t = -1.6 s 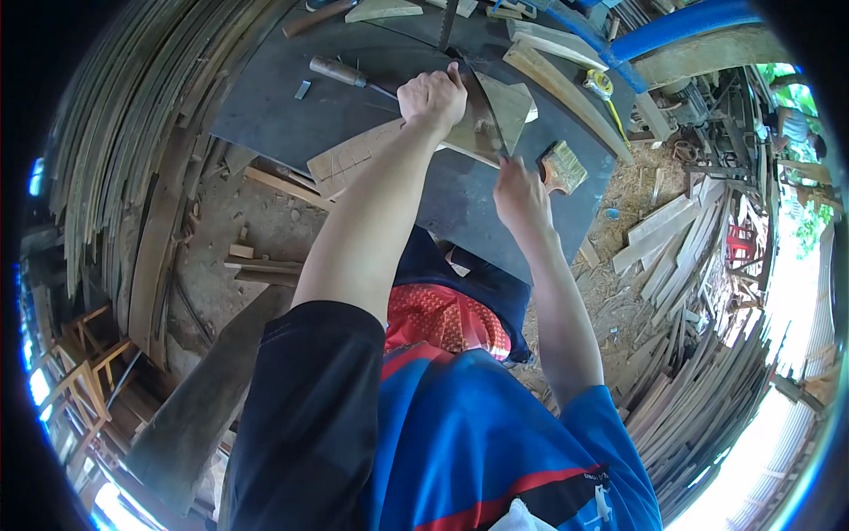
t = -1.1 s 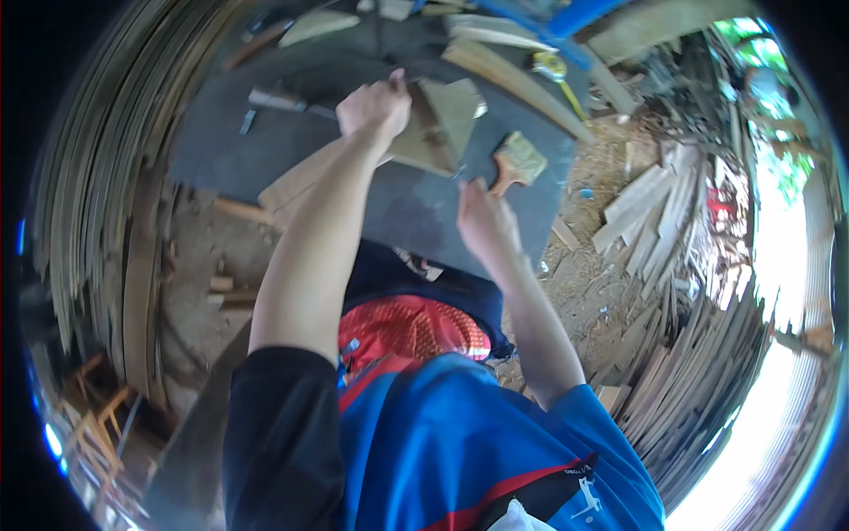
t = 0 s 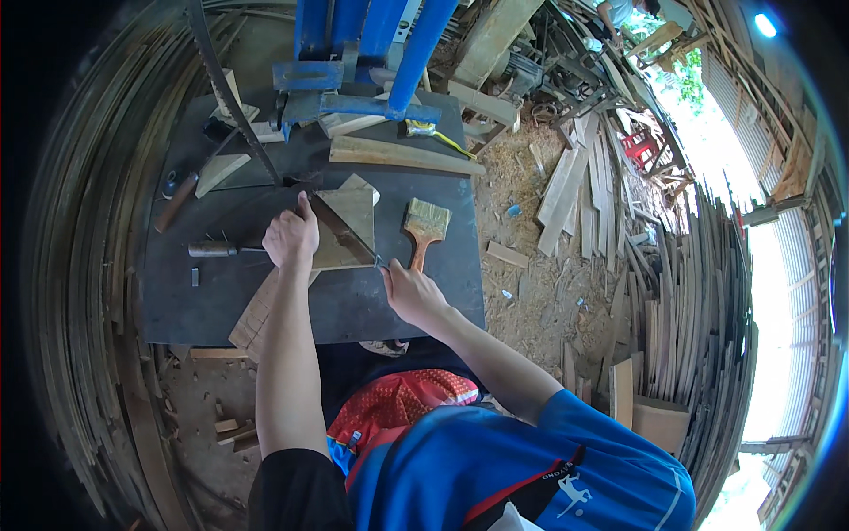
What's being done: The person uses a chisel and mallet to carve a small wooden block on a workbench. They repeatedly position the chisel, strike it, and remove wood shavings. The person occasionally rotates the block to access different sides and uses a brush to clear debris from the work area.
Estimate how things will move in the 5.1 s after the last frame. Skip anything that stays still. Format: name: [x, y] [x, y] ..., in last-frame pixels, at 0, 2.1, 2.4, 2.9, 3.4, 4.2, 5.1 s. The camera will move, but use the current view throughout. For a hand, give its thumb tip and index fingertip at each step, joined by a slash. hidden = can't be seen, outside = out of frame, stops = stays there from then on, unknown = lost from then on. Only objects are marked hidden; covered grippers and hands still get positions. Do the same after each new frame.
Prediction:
right hand: [383, 271]/[396, 276] [397, 260]/[412, 267] [395, 266]/[410, 274] [396, 270]/[409, 275] [402, 277]/[410, 282] [416, 290]/[426, 295] [410, 281]/[421, 287]

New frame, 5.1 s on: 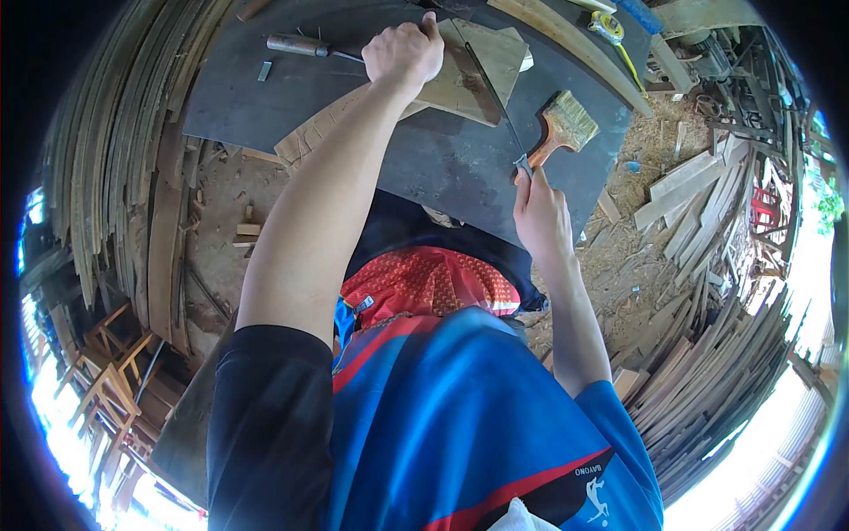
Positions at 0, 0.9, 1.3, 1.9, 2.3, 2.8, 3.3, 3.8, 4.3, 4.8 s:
left hand: [431, 17]/[417, 47] [433, 18]/[420, 46] [431, 15]/[411, 44] [428, 13]/[407, 41] [432, 17]/[423, 48] [431, 15]/[417, 47] [429, 11]/[409, 39] [452, 16]/[420, 36] [452, 16]/[429, 43] [432, 20]/[413, 55]
right hand: [522, 173]/[529, 186] [515, 157]/[525, 174] [525, 165]/[531, 182] [512, 147]/[522, 162] [518, 142]/[526, 158] [522, 157]/[531, 171] [529, 167]/[536, 180] [517, 176]/[522, 190] [528, 253]/[528, 253] [527, 216]/[529, 223]

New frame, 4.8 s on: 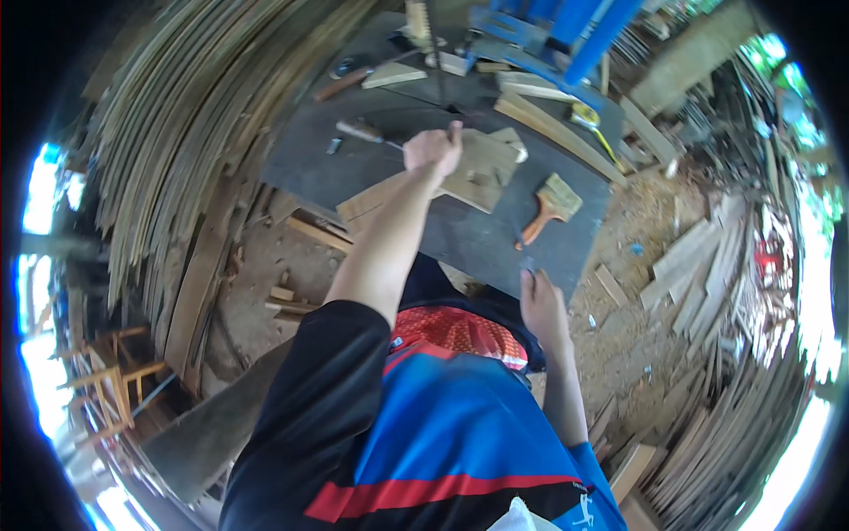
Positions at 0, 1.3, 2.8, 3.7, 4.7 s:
left hand: [458, 123]/[444, 150] [448, 122]/[439, 145] [449, 120]/[434, 141] [442, 120]/[428, 142] [453, 121]/[444, 146]
right hand: [528, 273]/[530, 282] [558, 299]/[558, 303] [519, 252]/[524, 263] [491, 180]/[500, 191] [499, 196]/[508, 208]

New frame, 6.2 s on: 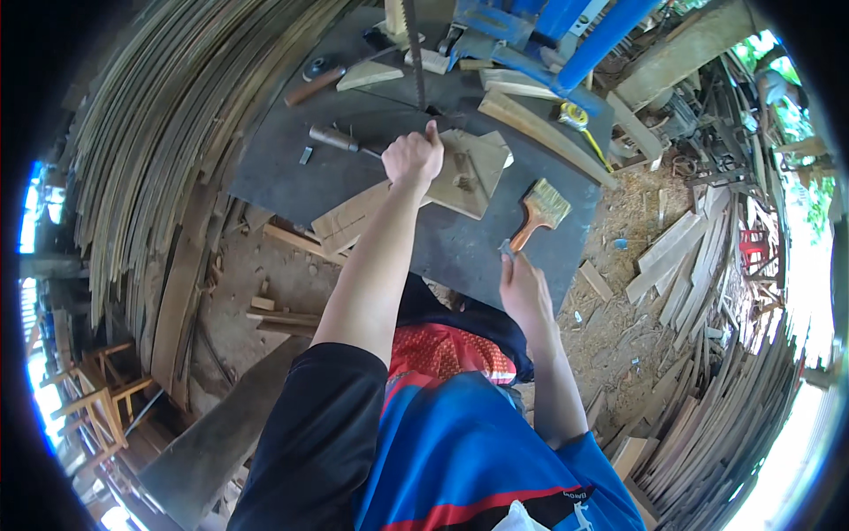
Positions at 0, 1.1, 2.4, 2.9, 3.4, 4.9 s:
left hand: [432, 122]/[417, 149] [423, 122]/[411, 149] [431, 123]/[412, 148] [432, 124]/[413, 149] [432, 125]/[413, 147] [448, 121]/[437, 151]
right hand: [507, 258]/[513, 268] [505, 248]/[508, 249] [499, 272]/[509, 278] [503, 264]/[514, 270] [497, 251]/[505, 262] [521, 250]/[525, 249]

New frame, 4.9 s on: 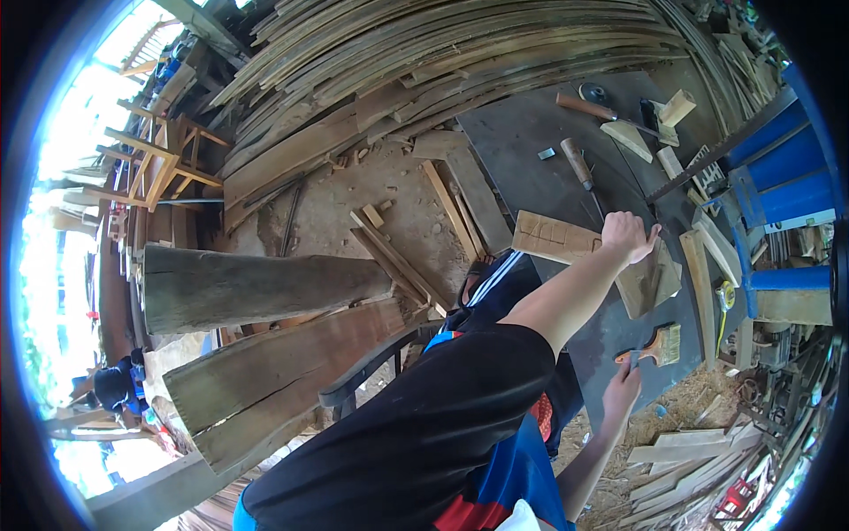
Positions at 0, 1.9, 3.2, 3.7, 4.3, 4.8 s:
left hand: [659, 226]/[631, 238] [646, 220]/[617, 220] [644, 217]/[616, 218] stops
right hand: [626, 359]/[626, 360] [633, 318]/[627, 331] [630, 320]/[624, 333] [629, 318]/[623, 333] [629, 329]/[623, 342] [626, 346]/[620, 359]

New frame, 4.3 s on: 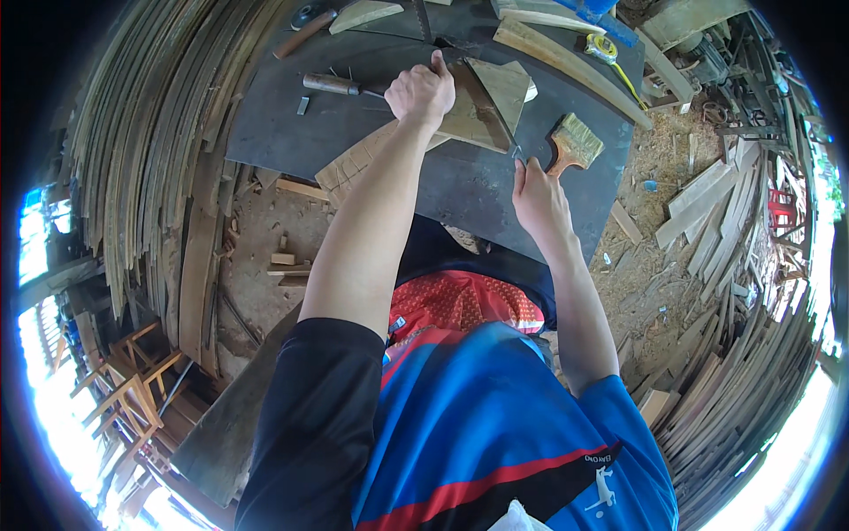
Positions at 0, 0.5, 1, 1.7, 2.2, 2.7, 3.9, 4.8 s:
left hand: [435, 55]/[425, 84] [434, 54]/[424, 83] [438, 54]/[430, 85] [443, 57]/[428, 88] [444, 55]/[428, 89] [445, 56]/[428, 85] [485, 79]/[438, 71] [514, 152]/[495, 126]
right hand: [520, 164]/[528, 179] [532, 182]/[540, 197] [520, 169]/[528, 185] [516, 182]/[523, 194] [519, 188]/[526, 199] [516, 191]/[523, 206] [580, 229]/[585, 233] [541, 217]/[535, 228]

